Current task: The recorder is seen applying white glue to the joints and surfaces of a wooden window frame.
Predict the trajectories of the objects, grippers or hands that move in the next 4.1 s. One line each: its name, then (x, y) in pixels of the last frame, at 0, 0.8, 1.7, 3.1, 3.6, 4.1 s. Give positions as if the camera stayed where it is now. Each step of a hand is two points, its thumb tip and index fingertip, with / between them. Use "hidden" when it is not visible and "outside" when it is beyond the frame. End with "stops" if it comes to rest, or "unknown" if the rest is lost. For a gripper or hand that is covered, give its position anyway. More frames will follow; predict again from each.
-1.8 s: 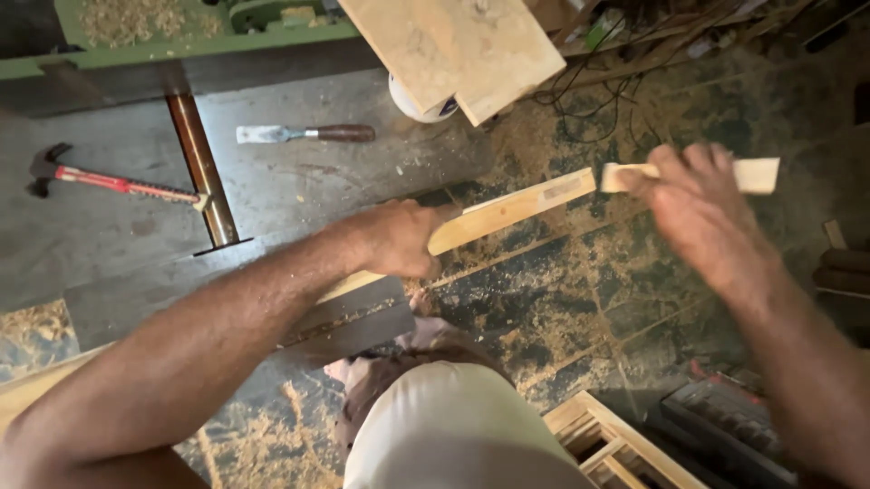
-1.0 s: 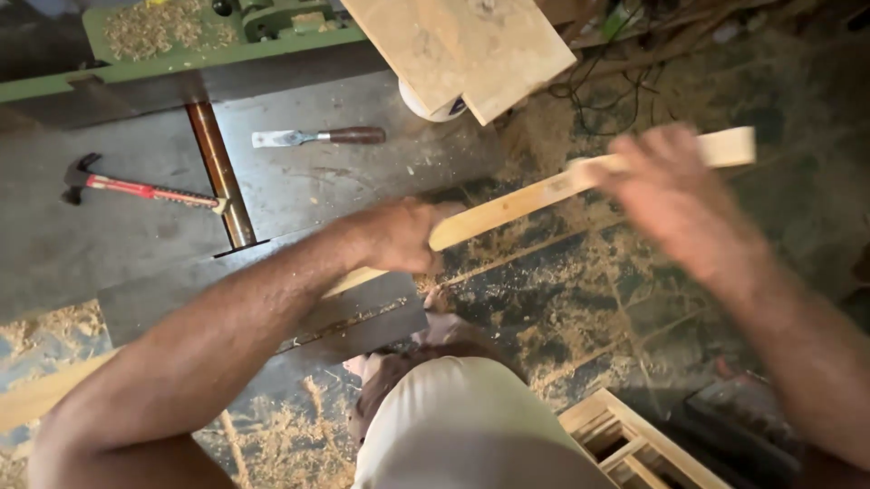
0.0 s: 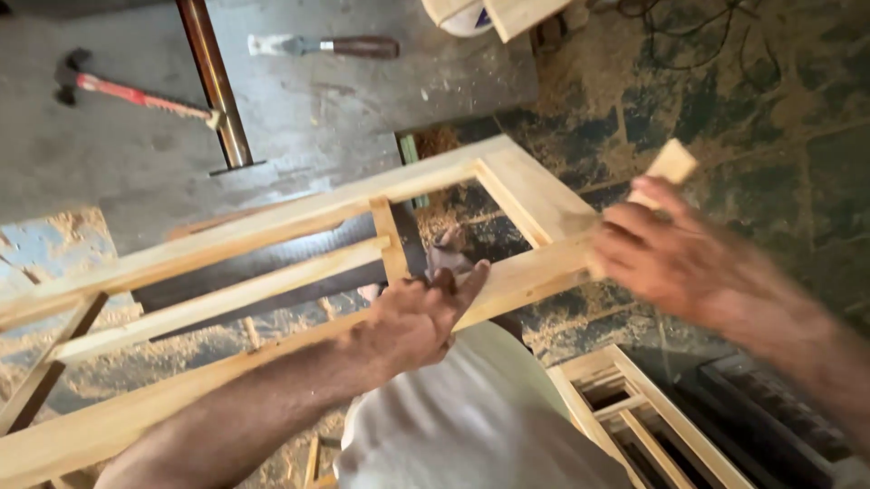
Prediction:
long wooden window frame: (238, 292) (273, 286) (293, 279) (320, 241) (317, 258) (341, 266)
flat wooden glue spreader stick: (642, 204) (576, 292) (530, 261) hidden hidden hidden
left hand: (444, 324)/(477, 265) (457, 273)/(472, 245) (404, 329)/(394, 298) (231, 374)/(208, 374) (234, 303)/(250, 309) (248, 327)/(258, 329)
right hand: (673, 249)/(610, 245) (583, 305)/(576, 290) (539, 268)/(520, 250) (530, 195)/(537, 204) unknown

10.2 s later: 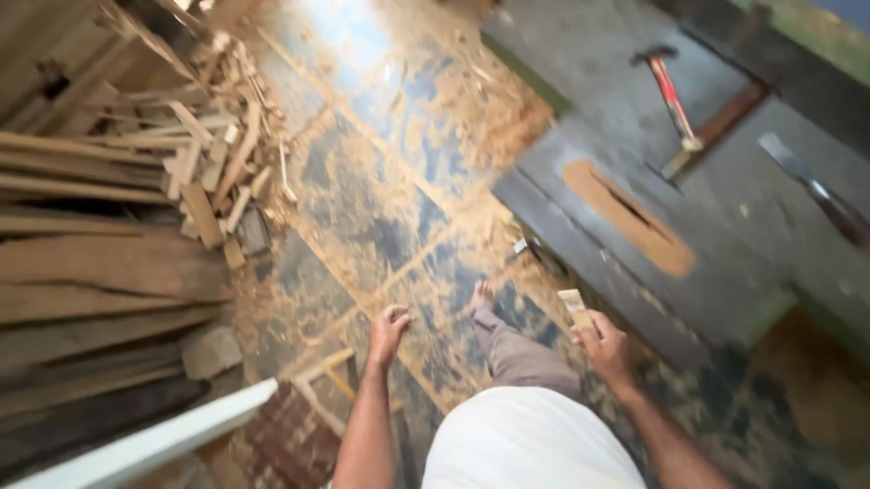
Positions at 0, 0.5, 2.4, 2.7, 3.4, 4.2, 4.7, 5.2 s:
flat wooden glue spreader stick: (578, 315) (527, 150) hidden hidden hidden hidden (348, 253) (458, 359)
small four-pane wooden window frame: hidden hidden outside outside outside (398, 31) (395, 124) (494, 210)
left hand: (407, 318)/(409, 314) (346, 240)/(347, 241) outside outside outside outside outside (479, 69)/(512, 63)
right hand: (583, 322)/(579, 313) (525, 152)/(520, 154) unknown

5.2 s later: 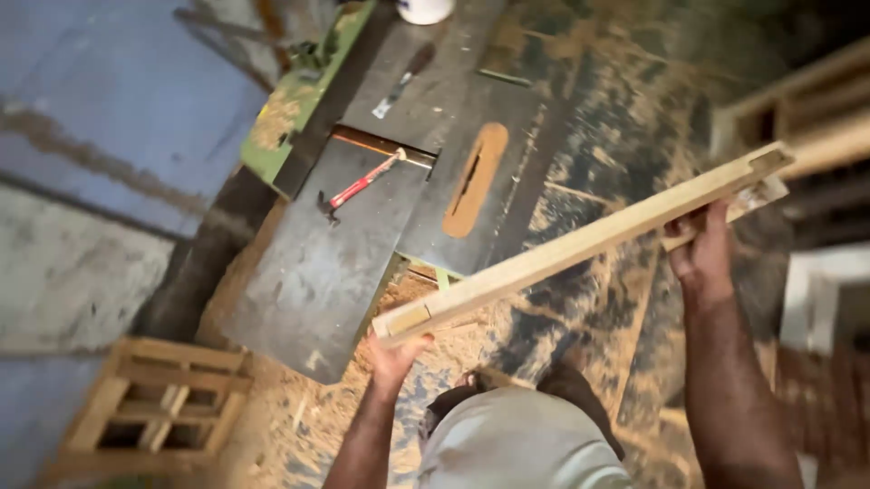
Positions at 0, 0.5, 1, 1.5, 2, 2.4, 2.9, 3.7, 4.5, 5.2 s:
flat wooden glue spreader stick: (727, 215) (635, 36) (561, 16) outside outside outside outside outside outside outside
small four-pane wooden window frame: (578, 247) (546, 123) (506, 104) (519, 39) (539, 27) (541, 39) (529, 46) (527, 44) (511, 21) outside
left hand: (431, 335)/(411, 304) (483, 224)/(463, 221) (464, 183)/(427, 194) outside/(486, 2) outside/(519, 1) outside/(522, 7) outside/(517, 9) outside/(519, 5) outside/(511, 10) outside
right hand: (721, 194)/(691, 194) (629, 23)/(615, 34) (549, 6)/(543, 18) outside outside outside outside outside outside outside

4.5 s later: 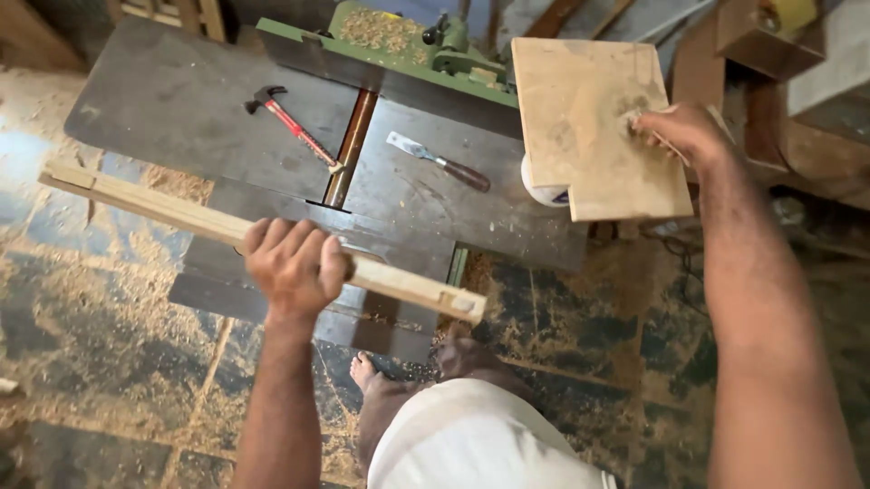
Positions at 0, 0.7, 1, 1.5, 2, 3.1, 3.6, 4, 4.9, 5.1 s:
flat wooden glue spreader stick: (673, 129) (688, 111) (668, 255) (590, 360) (559, 345) (486, 299) (571, 266) (601, 272) (452, 289) (471, 269)
small four-pane wooden window frame: (265, 242) (275, 247) (296, 250) (335, 259) (335, 265) (342, 252) (428, 209) (452, 205) (323, 310) (333, 298)
left hand: (331, 233)/(326, 248) (349, 235)/(331, 243) (351, 229)/(328, 239) (441, 210)/(402, 218) (439, 223)/(422, 224) (305, 375)/(311, 370) (420, 289)/(409, 282) (430, 279)/(397, 276) (326, 398)/(278, 425) (336, 381)/(286, 407)
right hand: (638, 126)/(640, 133) (653, 100)/(655, 114) (623, 218)/(619, 218) (583, 339)/(563, 329) (554, 332)/(535, 321) (478, 288)/(471, 283) (566, 268)/(548, 228) (594, 262)/(580, 225) (440, 278)/(429, 272) (457, 264)/(448, 260)

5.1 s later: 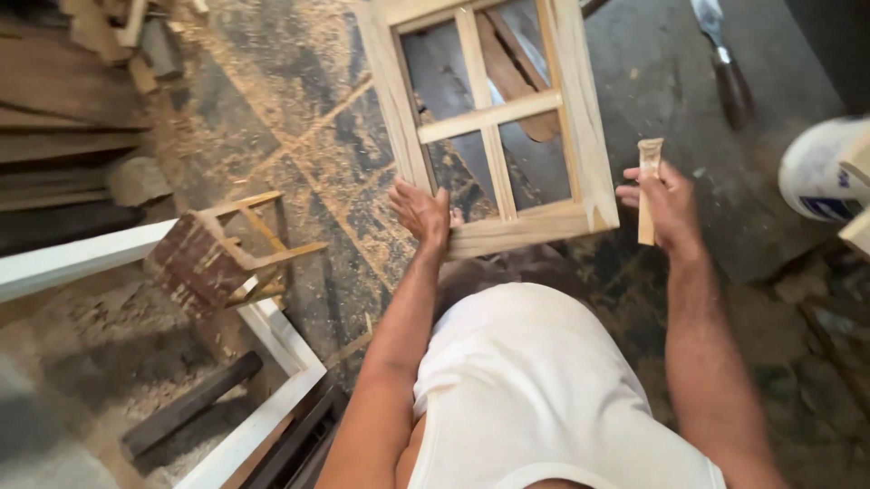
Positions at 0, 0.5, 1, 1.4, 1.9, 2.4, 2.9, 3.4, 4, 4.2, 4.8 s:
flat wooden glue spreader stick: (648, 192) (634, 218) (602, 223) (608, 271) outside outside outside outside outside outside outside
small four-pane wooden window frame: (487, 118) (506, 102) (505, 102) (505, 102) (505, 105) (510, 96) stops
notched plywood mixing board: (858, 190) (858, 190) (858, 190) (858, 190) (858, 190) outside (712, 118) (542, 60) (558, 60) stops
white glue jar with blue lid: (822, 170) (822, 170) (822, 170) (822, 170) (822, 170) (822, 170) (822, 170) (822, 170) (822, 170) outside outside
left hand: (445, 191)/(396, 178) (427, 163)/(425, 166) (438, 167)/(444, 176) (437, 169)/(422, 161) (674, 191)/(675, 183) outside/(860, 210) (600, 203)/(588, 193) (505, 140)/(503, 139) (856, 210)/(866, 164) outside outside
right hand: (641, 175)/(633, 166) (628, 222)/(631, 204) (583, 238)/(607, 212) (615, 255)/(610, 240) (867, 361)/(868, 336) outside outside outside outside outside outside

